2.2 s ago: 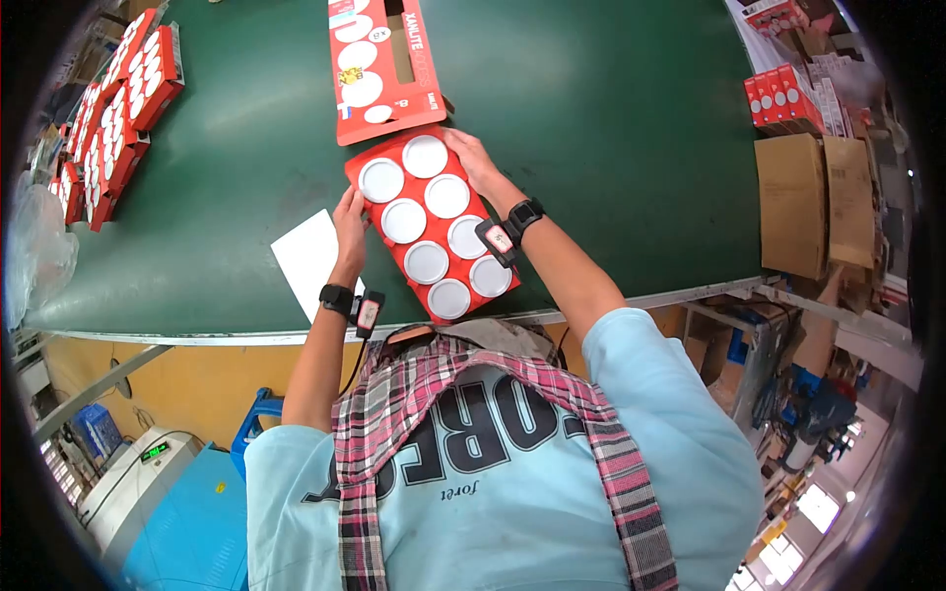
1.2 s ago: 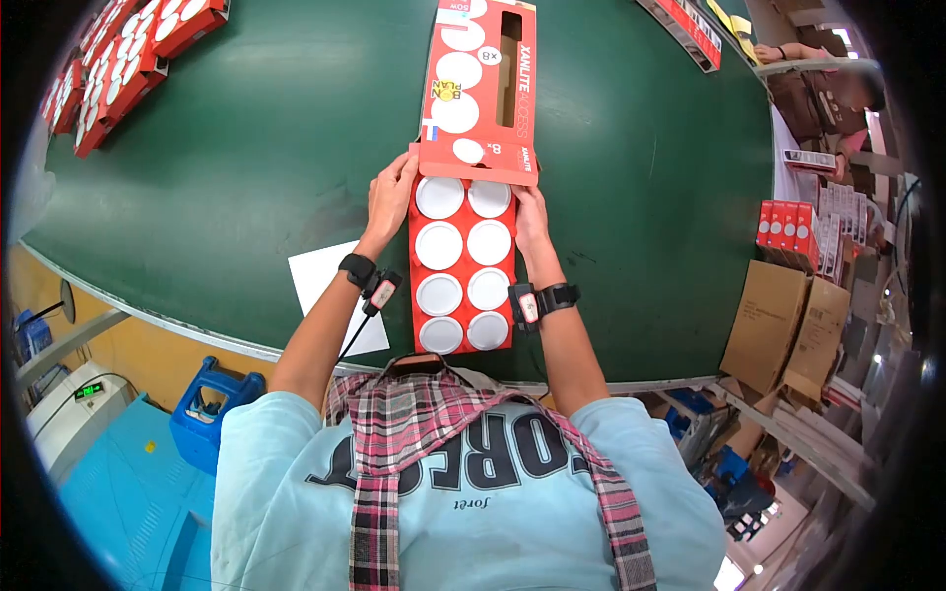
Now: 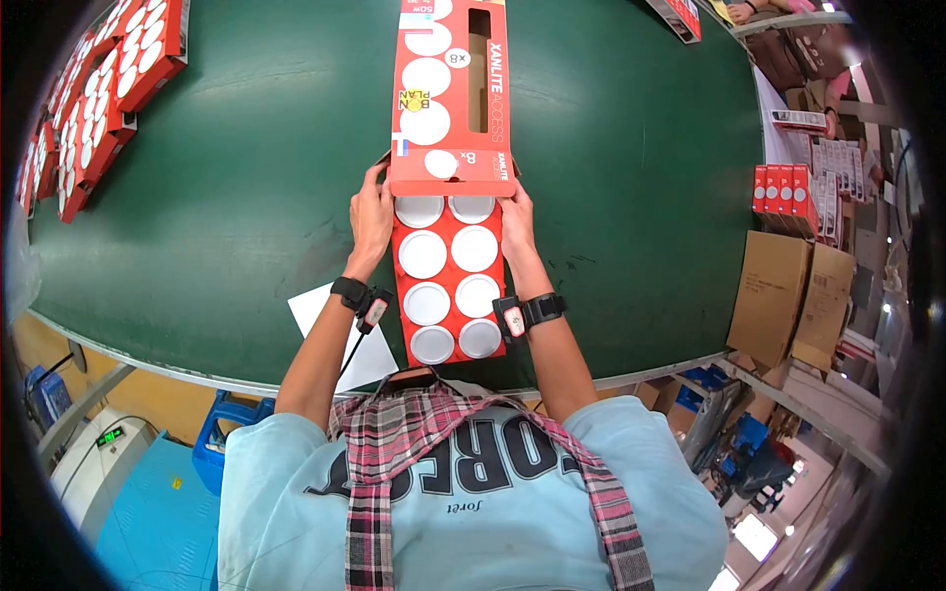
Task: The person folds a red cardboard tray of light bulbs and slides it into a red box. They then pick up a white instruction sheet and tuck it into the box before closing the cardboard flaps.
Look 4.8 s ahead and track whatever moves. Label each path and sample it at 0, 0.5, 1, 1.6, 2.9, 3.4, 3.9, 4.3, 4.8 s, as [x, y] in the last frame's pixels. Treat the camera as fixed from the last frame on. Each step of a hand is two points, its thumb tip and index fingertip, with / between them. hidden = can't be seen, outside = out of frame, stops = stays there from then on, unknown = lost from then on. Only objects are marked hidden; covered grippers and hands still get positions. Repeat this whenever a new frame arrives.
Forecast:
red cardboard tray of light bulbs: [451, 272] [454, 266] [459, 266] [455, 270] [455, 275] [460, 269] [455, 270] [468, 281] [478, 347]
red Xanlite box: [452, 92] [454, 90] [467, 85] [473, 92] [467, 97] [461, 96] [468, 92] [482, 105] [514, 162]
left hand: [389, 179]/[382, 165] [397, 175]/[373, 159] [399, 178]/[368, 137] [396, 176]/[387, 164] [383, 178]/[371, 183] [395, 190]/[392, 181] [398, 178]/[393, 164] [395, 184]/[392, 181] [402, 247]/[402, 242]
right hand: [496, 183]/[498, 169] [506, 175]/[518, 166] [511, 173]/[530, 159] [507, 183]/[526, 169] [507, 192]/[510, 187] [517, 184]/[517, 183] [515, 197]/[529, 185] [520, 195]/[533, 191] [537, 268]/[545, 269]

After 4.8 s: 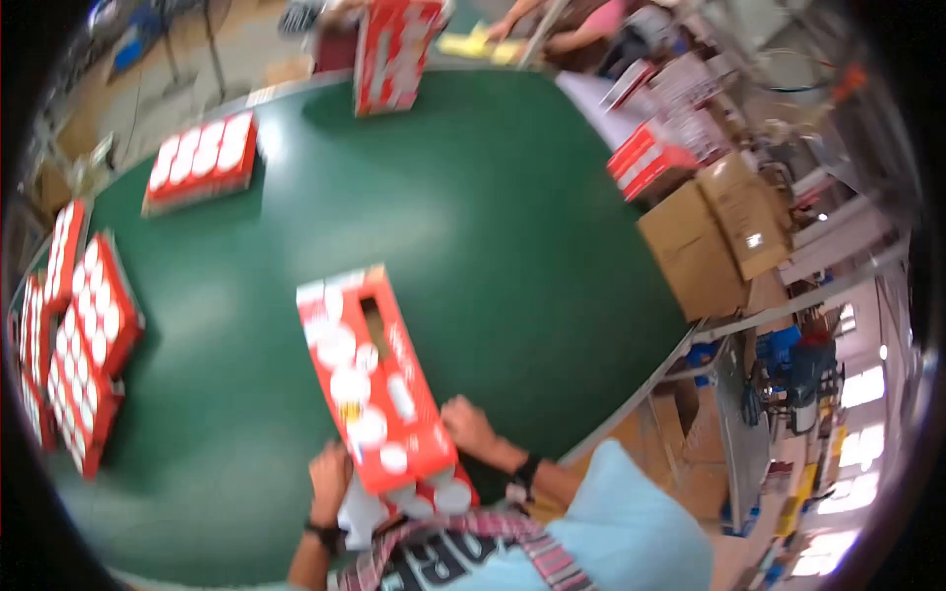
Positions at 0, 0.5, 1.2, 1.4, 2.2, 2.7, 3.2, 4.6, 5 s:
red cardboard tray of light bulbs: [432, 495] [444, 504] [433, 505] [435, 510] [420, 451] [363, 474] [303, 479] [259, 473] [262, 487]
red Xanlite box: [372, 377] [395, 405] [392, 398] [394, 410] [400, 453] [360, 468] [318, 499] [276, 492] [274, 502]
white instruction sheet: [362, 513] [358, 506] [256, 548] stops
left hand: [348, 456]/[346, 453] [362, 492]/[342, 474] [311, 506]/[290, 480] [369, 494]/[357, 468] [370, 537]/[375, 522] [271, 492]/[281, 483] [212, 500]/[229, 494] [212, 494]/[195, 457] [212, 498]/[199, 462]
right hand: [441, 424]/[448, 421] [452, 450]/[458, 441] [458, 445]/[461, 440] [459, 448]/[462, 441] [473, 500]/[469, 494] [446, 455]/[443, 448] [385, 443]/[376, 443] [288, 440]/[291, 416] [287, 461]/[292, 427]

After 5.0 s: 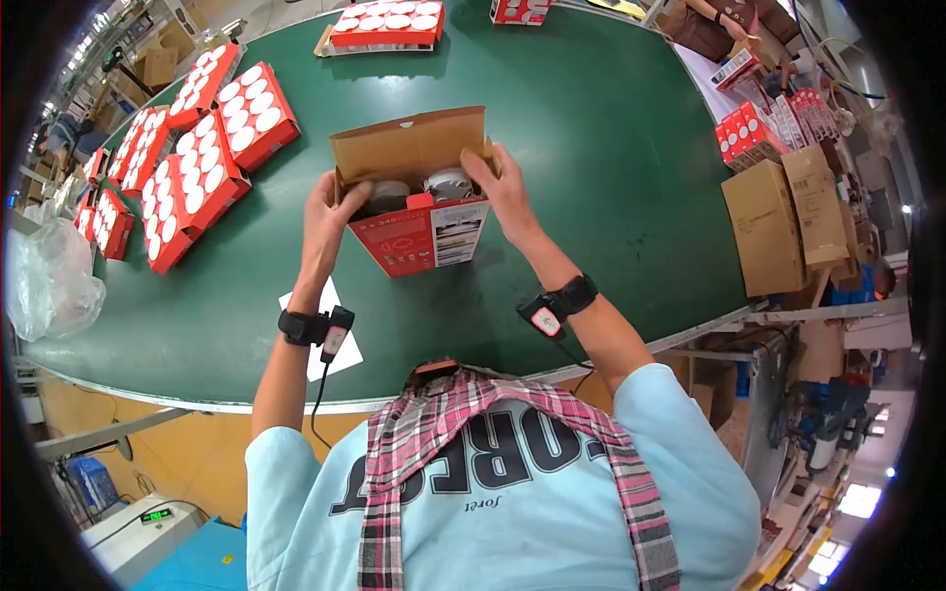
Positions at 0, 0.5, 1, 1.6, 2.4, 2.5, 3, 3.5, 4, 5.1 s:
red cardboard tray of light bulbs: [417, 192] [417, 186] [298, 168] [251, 184] [263, 185] [267, 185] [337, 189] [421, 228] [387, 218] hidden
red Xanlite box: [417, 211] [417, 210] [306, 199] [255, 197] [270, 207] [275, 209] [346, 249] [405, 271] [387, 282] [371, 298]
white instruction sheet: [322, 328] [322, 328] [322, 328] [330, 333] [372, 319] [388, 304] [447, 256] [659, 209] [482, 180] [384, 228]
left hand: [366, 184]/[358, 171] [330, 165]/[348, 173] [246, 150]/[251, 144] [216, 166]/[220, 167] [217, 169]/[223, 160] [218, 168]/[226, 162] [327, 147]/[334, 147] [401, 165]/[409, 164] [385, 172]/[395, 173] [355, 189]/[366, 184]
right hand: [467, 156]/[468, 154] [496, 136]/[480, 143] [344, 134]/[356, 119] [325, 313]/[312, 285] [393, 294]/[394, 287] [412, 282]/[414, 274] [526, 232]/[511, 205] [620, 246]/[599, 232] [589, 148]/[579, 124] [414, 180]/[432, 160]

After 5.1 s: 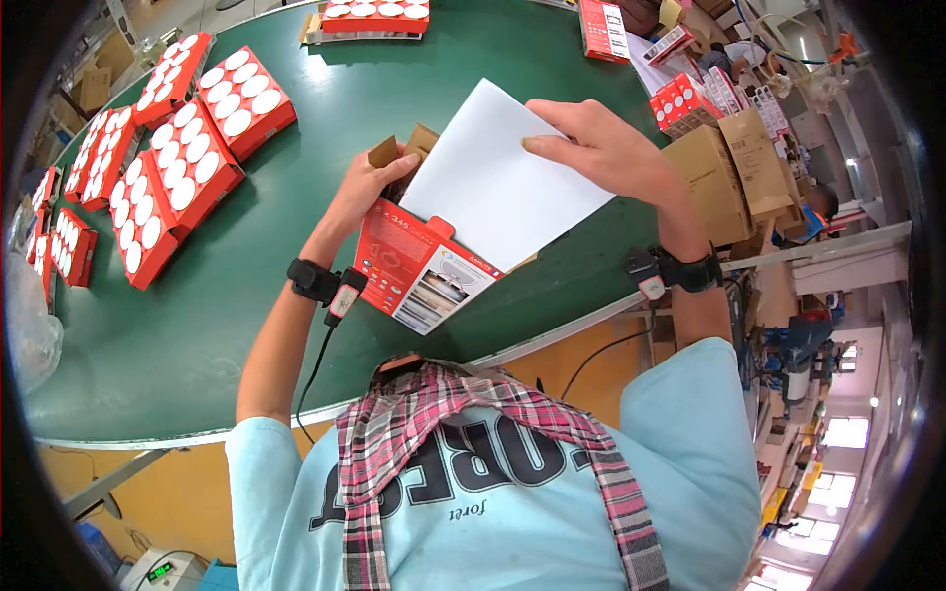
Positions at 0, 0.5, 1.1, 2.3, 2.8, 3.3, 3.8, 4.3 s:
red cardboard tray of light bulbs: hidden hidden [403, 220] [363, 200] [336, 210] [332, 213] [339, 211] hidden
red Xanlite box: [429, 263] [423, 257] [423, 262] [369, 211] [337, 218] [332, 214] [339, 213] [340, 224]
white instruction sheet: [503, 177] [442, 217] [402, 232] hidden hidden hidden hidden hidden
left hand: [414, 158]/[414, 156] [381, 193]/[387, 178] [370, 200]/[379, 184] [284, 204]/[280, 184] [280, 189]/[274, 157] [253, 162]/[272, 151] [292, 209]/[293, 182] [281, 207]/[281, 207]
right hand: [532, 139]/[532, 126] [451, 223]/[461, 209] [449, 253]/[442, 244] [454, 165]/[438, 145] [420, 177]/[401, 161] [383, 184]/[373, 172] [385, 181]/[377, 162] [389, 191]/[388, 172]

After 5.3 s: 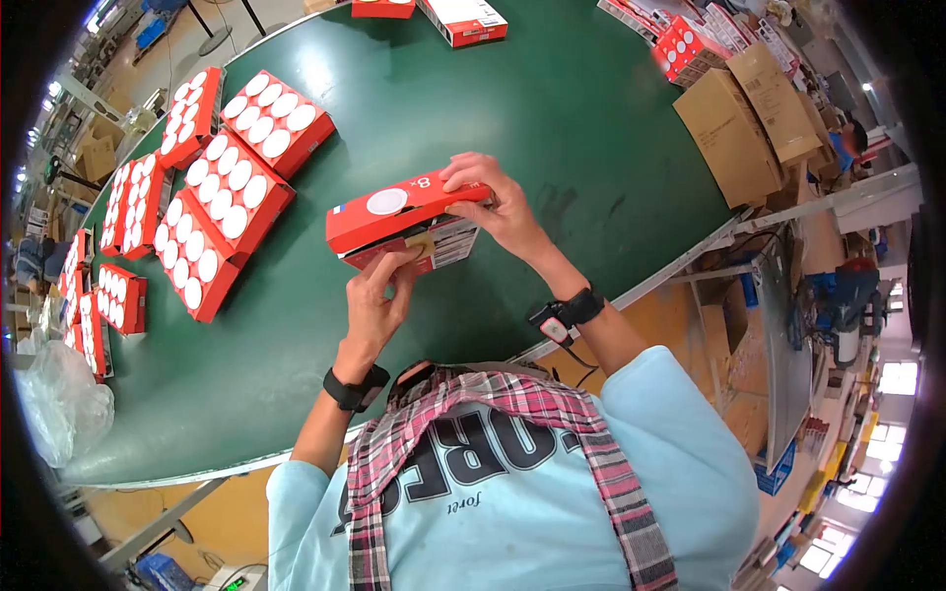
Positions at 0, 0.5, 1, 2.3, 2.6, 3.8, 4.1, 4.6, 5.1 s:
red Xanlite box: [411, 222] [433, 217] [484, 242] [384, 254] [385, 252] [387, 253] [380, 254] [398, 249] [437, 271]
left hand: [410, 270]/[414, 252] [367, 244]/[371, 212] [384, 271]/[384, 222] [391, 252]/[402, 218] [396, 251]/[402, 215] [393, 253]/[405, 214] [394, 255]/[407, 216] [419, 233]/[420, 217] [426, 224]/[418, 217]
right hand: [450, 207]/[453, 188] [442, 216]/[448, 202] [453, 225]/[455, 211] [438, 210]/[432, 249] [437, 212]/[433, 249] [438, 233]/[466, 212] [434, 243]/[450, 205] [435, 225]/[435, 184] [435, 229]/[432, 188]

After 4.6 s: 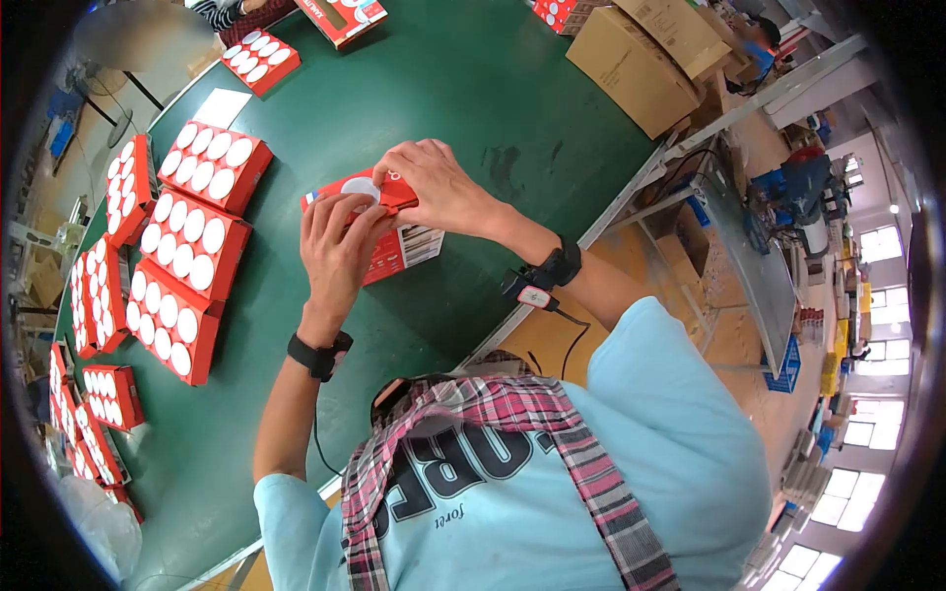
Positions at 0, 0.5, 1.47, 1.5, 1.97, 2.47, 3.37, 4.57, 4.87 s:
red Xanlite box: [377, 225] [394, 229] [416, 171] [428, 162] [508, 190] [477, 149] [464, 151] stops
red cardboard tray of light bulbs on a flat carton: [170, 322] [170, 322] [170, 322] [170, 322] [170, 322] [170, 322] [170, 322] [199, 367] [207, 419]
left hand: [382, 225]/[379, 209] [386, 216]/[377, 211] [321, 241]/[285, 198] [312, 251]/[279, 212] [335, 316]/[332, 303] [314, 338]/[312, 327] [149, 370]/[151, 368] [155, 387]/[161, 389] [194, 475]/[208, 477]
right hand: [394, 215]/[384, 178] [395, 218]/[383, 183] [447, 130]/[460, 99] [461, 118]/[478, 95] [532, 238]/[528, 232] [440, 195]/[433, 193] [241, 314]/[247, 312] [232, 322]/[239, 322] [196, 348]/[203, 348]

